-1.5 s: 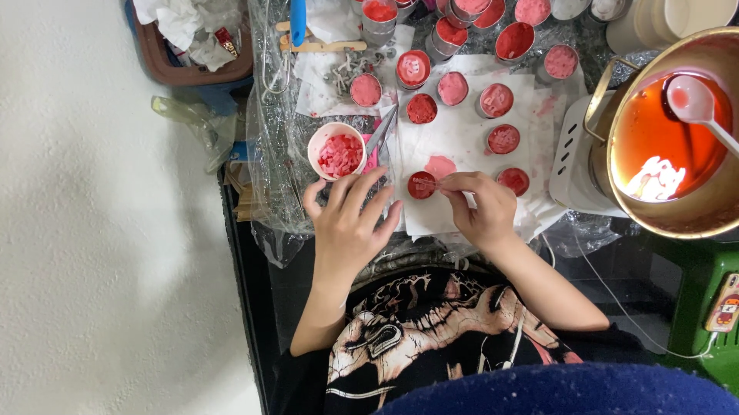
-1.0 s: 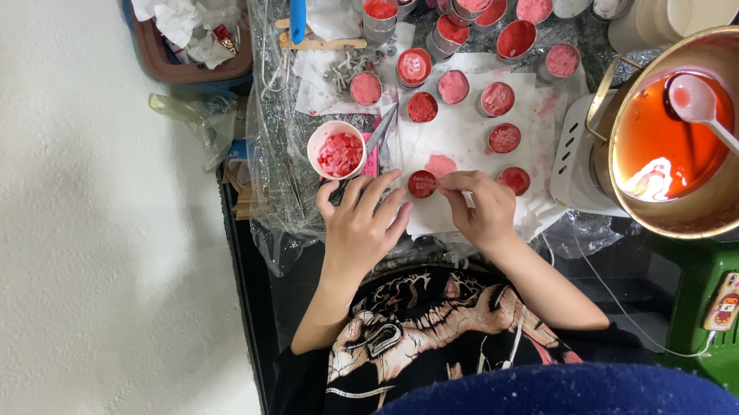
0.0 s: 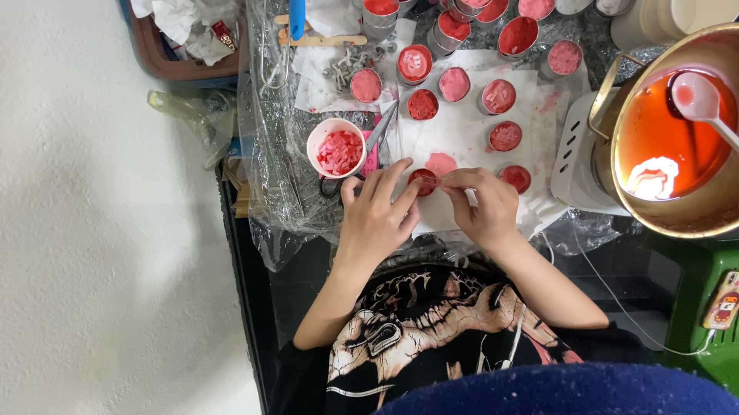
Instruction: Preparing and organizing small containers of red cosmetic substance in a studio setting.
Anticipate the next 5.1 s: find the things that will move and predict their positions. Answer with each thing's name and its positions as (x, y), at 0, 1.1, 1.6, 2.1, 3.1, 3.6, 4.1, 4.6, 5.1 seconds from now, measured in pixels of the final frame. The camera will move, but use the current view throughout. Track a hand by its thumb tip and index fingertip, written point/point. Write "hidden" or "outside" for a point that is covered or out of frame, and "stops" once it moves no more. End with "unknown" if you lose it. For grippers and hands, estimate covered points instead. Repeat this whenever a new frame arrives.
pink tweezers: (445, 183) (480, 201) (529, 218) (527, 215) (532, 219) (566, 226) (561, 227) (572, 231) (582, 240)
small metal tin of red cosmetic: (423, 182) (422, 182) (425, 184) (425, 185) (429, 184) (478, 138) (534, 104) stops
small metal tin of red cosmetic: (515, 179) (515, 179) (515, 179) (515, 179) (515, 179) (515, 179) (515, 179) (515, 179) (517, 141)
left hand: (412, 200)/(415, 181) (428, 203)/(411, 156) (425, 198)/(411, 159) (422, 198)/(411, 161) (425, 197)/(407, 162) (471, 158)/(448, 107) (504, 126)/(493, 54) (503, 208)/(508, 154) (514, 160)/(504, 127)
right hand: (446, 180)/(454, 178) (485, 196)/(495, 194) (538, 221)/(555, 218) (536, 219)/(551, 215) (540, 225)/(557, 221) (577, 238)/(591, 233) (565, 231)/(579, 227) (577, 238)/(590, 232) (575, 238)/(599, 246)

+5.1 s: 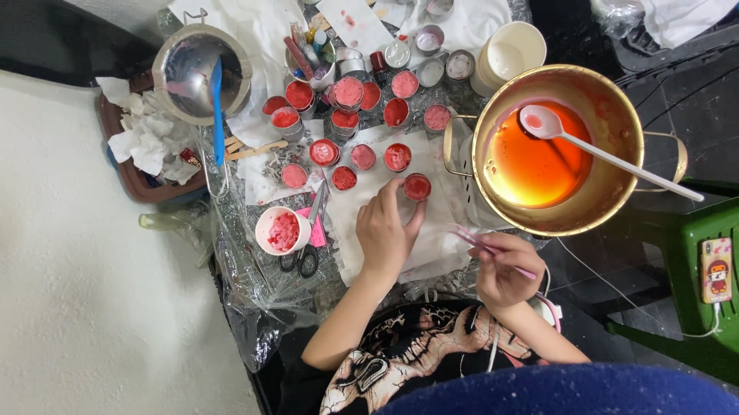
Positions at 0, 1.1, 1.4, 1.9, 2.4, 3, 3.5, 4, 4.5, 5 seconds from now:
pink tweezers: (491, 250) (548, 229) (578, 216) (601, 217) (601, 220) (608, 219) (612, 216) (638, 208) (635, 214) (589, 215)
left hand: (423, 201)/(400, 179) (504, 187)/(489, 181) (507, 213)/(514, 199) (502, 191)/(493, 193) (534, 213)/(533, 206) (530, 203)/(541, 196) (542, 209)/(536, 207) (520, 199)/(512, 197) (487, 223)/(504, 213) (308, 146)/(280, 120)
right hand: (485, 250)/(506, 251) (552, 227)/(564, 218) (570, 213)/(596, 211) (598, 212)/(623, 218) (591, 214)/(619, 219) (605, 215)/(630, 220) (611, 210)/(640, 219) (642, 204)/(664, 207) (619, 205)/(638, 206) (571, 204)/(583, 211)

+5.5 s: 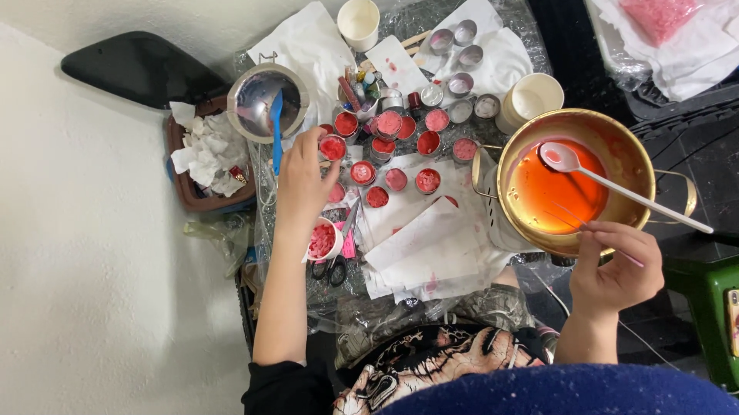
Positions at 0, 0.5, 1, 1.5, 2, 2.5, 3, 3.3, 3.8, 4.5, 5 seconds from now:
pink tweezers: (600, 239) (612, 233) (400, 236) (420, 274) (432, 262) (434, 260) (435, 258) (438, 269) (419, 236) (405, 239) hidden
small metal tin of red cosmetic: (331, 148) (329, 159) (326, 167) (328, 178) (324, 159) (330, 152) (354, 167) (330, 167) (333, 164) (349, 186) (401, 203)
left hand: (337, 162)/(322, 130) (341, 173)/(322, 140) (335, 180)/(314, 151) (342, 185)/(321, 161) (328, 175)/(315, 148) (338, 167)/(323, 138) (364, 183)/(351, 152) (340, 184)/(328, 153) (342, 177)/(327, 150) (358, 198)/(348, 167) (396, 219)/(393, 201)
right hand: (590, 228)/(607, 235) (608, 229)/(618, 234) (399, 243)/(407, 237) (415, 277)/(416, 275) (425, 256)/(427, 248) (426, 255)/(426, 249) (435, 248)/(435, 239) (431, 255)/(423, 249) (430, 247)/(431, 233) (418, 244)/(418, 231) (413, 214)/(412, 200)

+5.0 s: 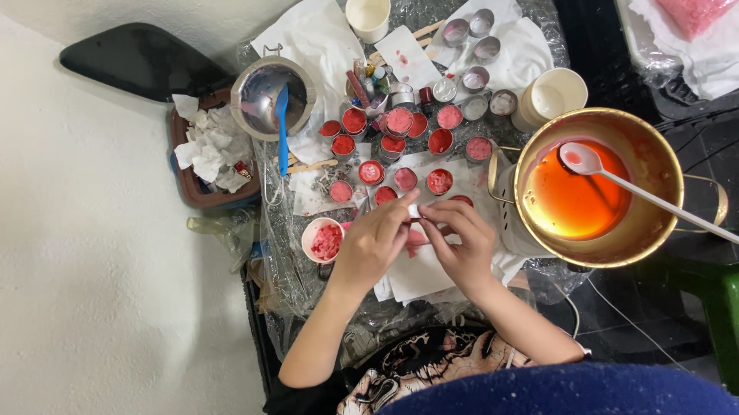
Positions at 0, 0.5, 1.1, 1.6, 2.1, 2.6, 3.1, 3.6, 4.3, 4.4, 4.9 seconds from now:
small metal tin of red cosmetic: (413, 212) (539, 219) (616, 210) (628, 210) (625, 211) (625, 207) (625, 213) (612, 221) (286, 182) (288, 183) (267, 183)
left hand: (406, 225)/(404, 209) (506, 227)/(525, 200) (564, 225)/(589, 196) (570, 226)/(601, 183) (573, 229)/(605, 181) (577, 227)/(600, 177) (578, 230)/(602, 184) (574, 237)/(589, 194) (303, 188)/(289, 154) (311, 190)/(295, 155) (300, 187)/(275, 153)
right hand: (423, 220)/(424, 207) (526, 227)/(536, 218) (591, 222)/(610, 221) (594, 223)/(608, 206) (590, 227)/(605, 218) (590, 227)/(616, 211) (592, 226)/(609, 219) (603, 230)/(618, 224) (517, 205)/(527, 206) (464, 206)/(467, 200) (319, 159)/(314, 157)

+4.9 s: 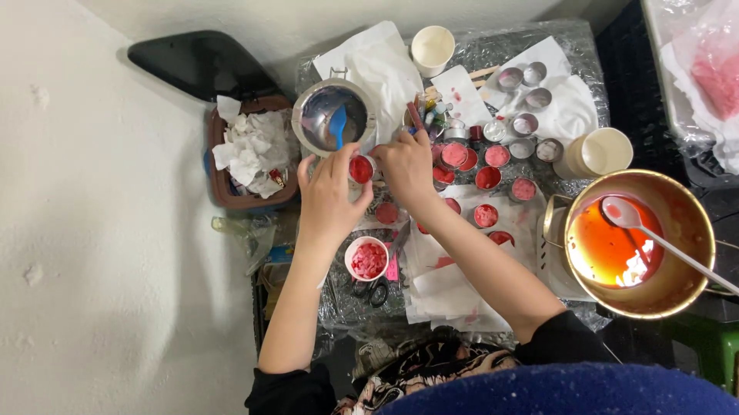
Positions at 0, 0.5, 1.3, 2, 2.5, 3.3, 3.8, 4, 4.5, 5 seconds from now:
small metal tin of red cosmetic: (360, 169) (359, 165) (388, 155) (413, 146) stops
small metal tin of red cosmetic: (393, 133) (397, 136) (599, 252) (595, 229) (579, 207) (587, 227) (620, 246) (620, 249) (616, 246) (615, 242)
long white plastic spoon: (672, 249) (672, 249) (672, 249) (672, 249) (727, 261) (699, 289) outside outside outside (736, 293)
left hand: (368, 181)/(355, 146) (367, 178)/(354, 141) (423, 172)/(428, 127) (592, 253)/(602, 211) (577, 227)/(581, 192) (582, 246)/(592, 210) (615, 267)/(621, 229) (616, 269)/(620, 232) (613, 267)/(609, 230) (612, 263)/(614, 223)
right hand: (380, 160)/(375, 157) (397, 148)/(404, 144) (607, 273)/(614, 271) outside outside outside outside outside outside outside

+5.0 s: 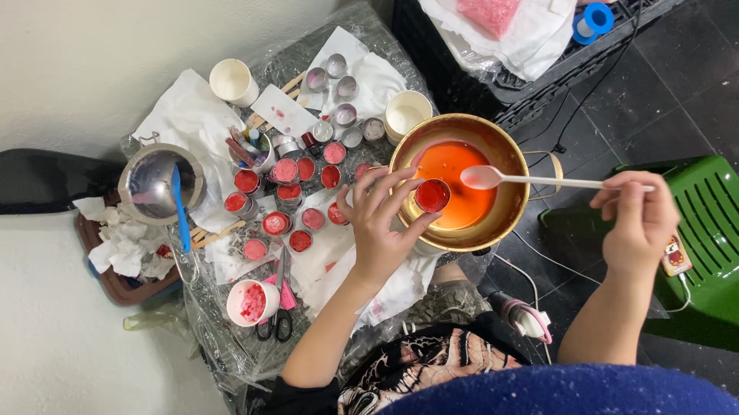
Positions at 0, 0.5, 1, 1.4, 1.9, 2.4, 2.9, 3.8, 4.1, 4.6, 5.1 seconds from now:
small metal tin of red cosmetic: (432, 196) (433, 194) (437, 198) (437, 199) (435, 199) (386, 211) (308, 249) (341, 257) (338, 253) (333, 246) (337, 241)
long white plastic spoon: (554, 181) (540, 192) (566, 175) (563, 184) (565, 184) (516, 175) (510, 146) stops
stained white paper towel: (341, 263) (341, 263) (341, 263) (341, 263) (341, 263) (341, 263) (328, 267) (329, 243) stops
left hand: (438, 215)/(418, 183) (439, 216)/(418, 184) (443, 218)/(425, 184) (444, 218)/(425, 186) (443, 218)/(423, 184) (398, 231)/(374, 200) (323, 262)/(293, 241) (352, 269)/(328, 250) (347, 268)/(326, 247) (343, 266)/(309, 247) (342, 279)/(327, 264)
right hand: (637, 179)/(614, 190) (616, 180)/(597, 188) (677, 159)/(649, 177) (674, 179)/(645, 190) (676, 190)/(647, 198) (568, 184)/(573, 175) (364, 264)/(344, 255) (351, 278)/(352, 242) (336, 272)/(340, 237) (332, 259)/(336, 230) (339, 258)/(343, 228)

